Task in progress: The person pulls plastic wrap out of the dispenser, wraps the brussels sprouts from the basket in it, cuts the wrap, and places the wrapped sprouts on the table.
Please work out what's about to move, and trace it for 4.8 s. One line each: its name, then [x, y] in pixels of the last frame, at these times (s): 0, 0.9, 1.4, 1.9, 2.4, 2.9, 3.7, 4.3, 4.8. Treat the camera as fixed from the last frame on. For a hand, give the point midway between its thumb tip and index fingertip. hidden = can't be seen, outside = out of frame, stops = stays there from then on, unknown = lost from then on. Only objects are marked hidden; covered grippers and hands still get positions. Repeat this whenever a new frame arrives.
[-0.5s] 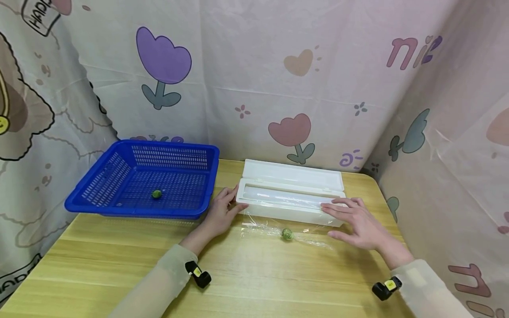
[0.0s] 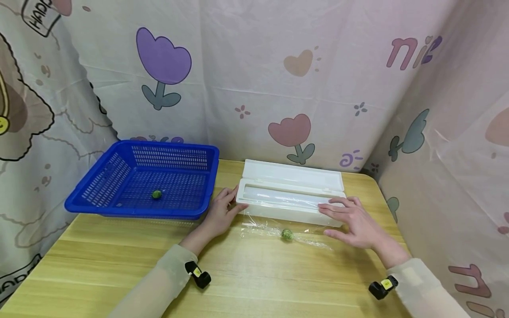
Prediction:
right hand: [318, 222] [324, 223] [324, 223] [329, 224] [334, 224] [334, 224] [337, 224] [342, 226] [342, 226]

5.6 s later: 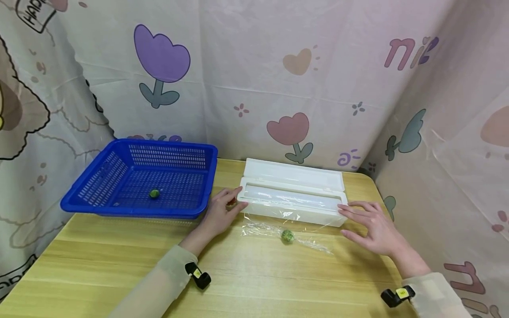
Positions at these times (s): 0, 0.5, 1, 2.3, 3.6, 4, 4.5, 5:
left hand: [240, 197] [239, 196] [240, 197] [245, 208] [244, 206] [245, 212] [244, 227] [240, 234]
right hand: [338, 223] [334, 219] [337, 218] [338, 220] [337, 222] [339, 226] [341, 244] [341, 255]

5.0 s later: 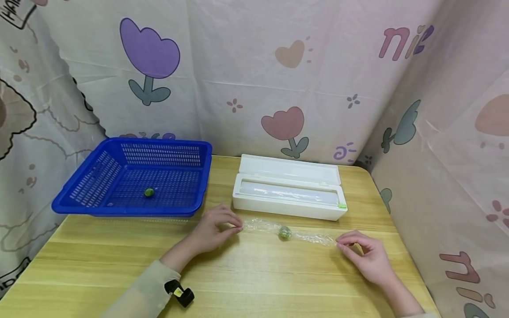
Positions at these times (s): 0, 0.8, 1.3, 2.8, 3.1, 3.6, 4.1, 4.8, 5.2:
left hand: [236, 231] [232, 246] [232, 248] [279, 237] stops
right hand: [337, 250] [329, 262] [326, 264] [282, 239] stops

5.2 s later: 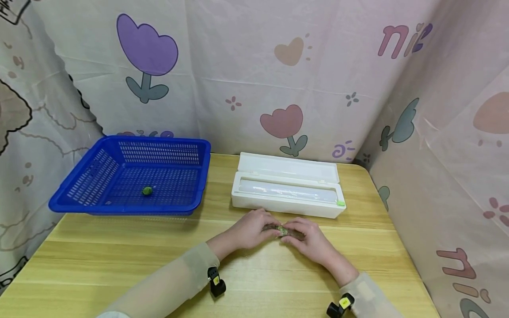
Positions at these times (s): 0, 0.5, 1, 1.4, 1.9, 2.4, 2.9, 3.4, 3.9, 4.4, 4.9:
sheet of clear plastic wrap: [282, 232] [282, 231] [281, 231] [280, 231] [284, 237] [286, 247] [280, 248] [276, 242] [277, 226] [282, 222] [280, 223]
right hand: [277, 238] [277, 235] [275, 234] [276, 235] [278, 236] [282, 239] [275, 248] [273, 248] [275, 243] [277, 237] [276, 233]

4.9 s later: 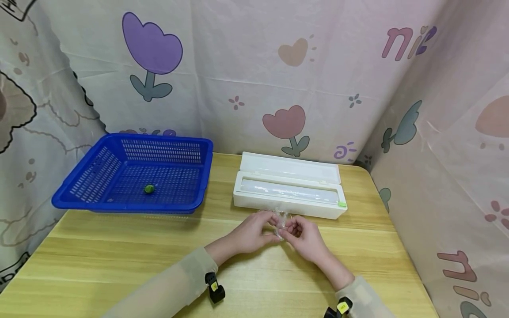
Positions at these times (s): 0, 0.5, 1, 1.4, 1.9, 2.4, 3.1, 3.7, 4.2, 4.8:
sheet of clear plastic wrap: [282, 223] [277, 221] [275, 221] [277, 221] [281, 221] [285, 225] [286, 232] [280, 238] [278, 238] [279, 231]
right hand: [277, 233] [276, 229] [274, 231] [275, 228] [276, 229] [276, 232] [277, 237] [278, 243] [274, 246] [275, 240]

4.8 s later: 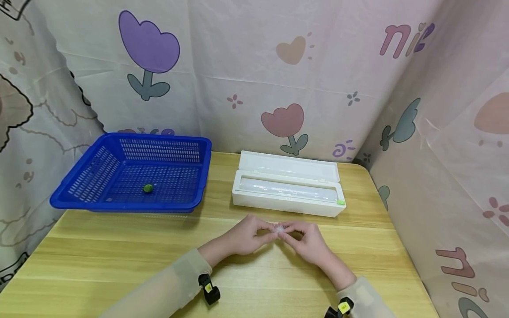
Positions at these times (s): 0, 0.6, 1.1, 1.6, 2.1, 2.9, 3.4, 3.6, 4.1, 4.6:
right hand: [274, 238] [272, 234] [271, 233] [271, 235] [272, 235] [272, 235] [274, 234] [273, 235] [272, 232] [272, 228]

